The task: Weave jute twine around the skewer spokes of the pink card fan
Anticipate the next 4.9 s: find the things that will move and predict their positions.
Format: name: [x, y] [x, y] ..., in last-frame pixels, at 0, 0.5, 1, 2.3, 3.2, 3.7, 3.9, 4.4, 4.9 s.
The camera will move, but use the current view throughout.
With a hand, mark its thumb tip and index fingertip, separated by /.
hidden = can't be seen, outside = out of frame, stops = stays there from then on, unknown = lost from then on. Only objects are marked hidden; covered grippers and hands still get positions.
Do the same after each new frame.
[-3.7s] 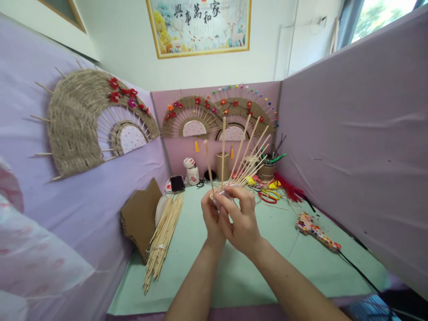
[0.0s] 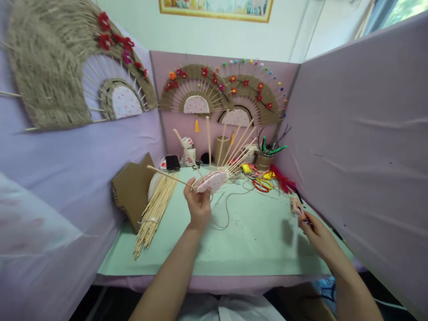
pink card fan with skewer spokes: [213, 178] [221, 181] [205, 176] [209, 178] [224, 184] stops
floral hot glue gun: [298, 210] [255, 208] [259, 201] [256, 208] [237, 214] stops
strand of jute twine: [226, 212] [225, 213] [225, 213] [225, 214] [224, 222] stops
left hand: [210, 190]/[195, 180] [213, 194]/[210, 183] [203, 186]/[194, 180] [206, 189]/[197, 180] [216, 197]/[214, 186] stops
right hand: [296, 219]/[293, 217] [249, 216]/[243, 214] [258, 207]/[259, 201] [259, 216]/[257, 210] [235, 225]/[235, 232] [235, 226]/[234, 233] [235, 224]/[237, 236] [236, 223]/[236, 235] [235, 222]/[234, 232]

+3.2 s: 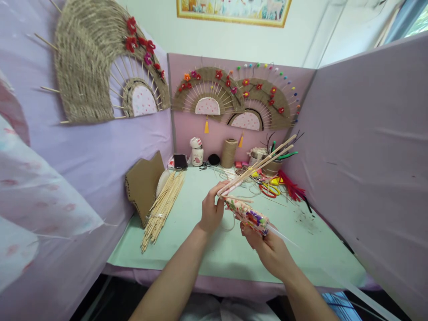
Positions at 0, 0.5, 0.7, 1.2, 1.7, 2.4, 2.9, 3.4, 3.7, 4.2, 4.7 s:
floral hot glue gun: [247, 215] [248, 216] [248, 216] [248, 214] [248, 214] [249, 212] [252, 211] [254, 209] [257, 208] [259, 206] [261, 204]
right hand: [244, 226]/[243, 234] [245, 227]/[242, 235] [244, 226]/[245, 237] [245, 225]/[244, 236] [244, 224]/[242, 234] [244, 222]/[242, 231] [246, 221]/[244, 231] [248, 218]/[247, 229] [250, 216]/[248, 229] [251, 214]/[251, 228] [252, 213]/[251, 225]

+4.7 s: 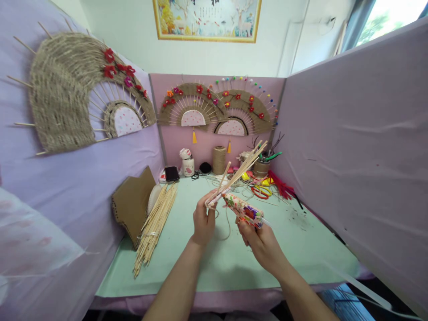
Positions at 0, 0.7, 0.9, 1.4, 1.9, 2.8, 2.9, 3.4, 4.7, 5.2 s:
pink card fan with skewer spokes: [219, 193] [218, 194] [219, 194] [219, 194] [215, 193] [214, 191] [214, 192] [212, 191] [210, 177] [202, 182]
floral hot glue gun: [244, 210] [246, 207] [246, 206] [248, 205] [272, 213] [281, 228] stops
strand of jute twine: [229, 226] [229, 226] [229, 226] [229, 226] [227, 224] [224, 231] [224, 230] [226, 217] [228, 201] [214, 188]
left hand: [214, 205]/[211, 194] [215, 205]/[211, 194] [214, 205]/[211, 194] [214, 205]/[211, 194] [210, 202]/[206, 193] [210, 203]/[205, 192] [209, 202]/[205, 192] [207, 201]/[203, 192] [206, 183]/[201, 179] [198, 184]/[192, 183]
right hand: [241, 219]/[242, 232] [242, 217]/[244, 230] [243, 217]/[245, 231] [244, 213]/[247, 228] [274, 220]/[274, 218] [214, 203]/[216, 209] [216, 198]/[218, 205] [217, 185]/[218, 188] [227, 179]/[228, 180] [210, 200]/[210, 209]

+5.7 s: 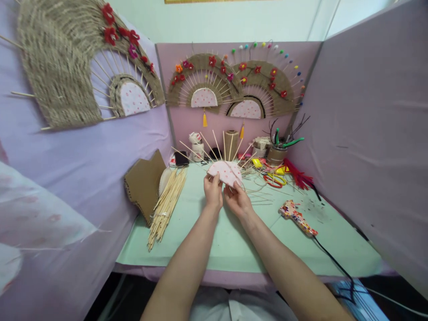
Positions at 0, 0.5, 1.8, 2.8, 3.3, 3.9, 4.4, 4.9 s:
floral hot glue gun: [297, 218] [297, 218] [297, 218] [297, 218] [297, 218] [297, 218] [292, 211] [291, 212]
strand of jute twine: [235, 175] [238, 176] [241, 184] [244, 187] [242, 186] [236, 197] [238, 202] [244, 202]
left hand: [216, 173]/[212, 171] [208, 172]/[210, 171] [204, 172]/[207, 169] [222, 174]/[219, 169] [218, 173]/[213, 167] [223, 175]/[217, 169] [223, 178]/[217, 171] [229, 181]/[222, 174]
right hand: [232, 181]/[234, 180] [234, 182]/[237, 180] [231, 184]/[235, 182] [233, 183]/[237, 180] [233, 185]/[237, 184] [245, 196]/[245, 195] [288, 203]/[289, 199] [286, 216]/[296, 208]

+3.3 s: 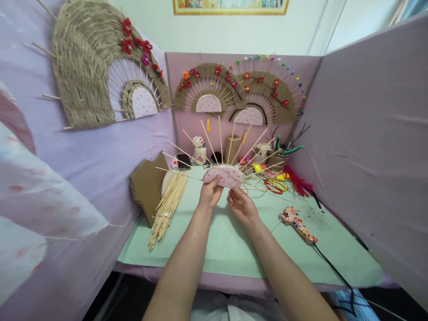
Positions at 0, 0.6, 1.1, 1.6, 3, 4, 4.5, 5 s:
pink card fan with skewer spokes: [223, 174] [227, 176] [226, 177] [232, 178] [247, 184] [243, 185] stops
floral hot glue gun: [297, 225] [297, 225] [293, 216] [291, 218] [274, 203] [265, 207] stops
strand of jute twine: [244, 190] [238, 200] [240, 205] [245, 205] [245, 208] [240, 216] stops
left hand: [221, 175]/[216, 170] [225, 178]/[219, 172] [226, 181]/[220, 174] [231, 184]/[225, 177] [248, 190]/[242, 183] stops
right hand: [235, 189]/[239, 188] [246, 200]/[246, 199] [289, 208]/[289, 205] [287, 221]/[296, 214] [259, 210]/[261, 194] [255, 215]/[247, 209] stops

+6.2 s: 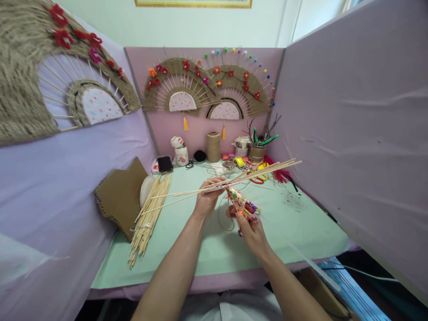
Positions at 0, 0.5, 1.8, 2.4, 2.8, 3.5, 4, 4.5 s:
floral hot glue gun: [243, 203] [245, 203] [251, 200] [254, 200] [254, 200] [257, 199] stops
strand of jute twine: [220, 216] [221, 215] [225, 211] [225, 210] [226, 210] [226, 208] stops
right hand: [237, 212]/[228, 208] [239, 210]/[231, 213] [245, 207]/[236, 211] [248, 205]/[238, 210] [248, 204]/[238, 209] [250, 203]/[241, 210] stops

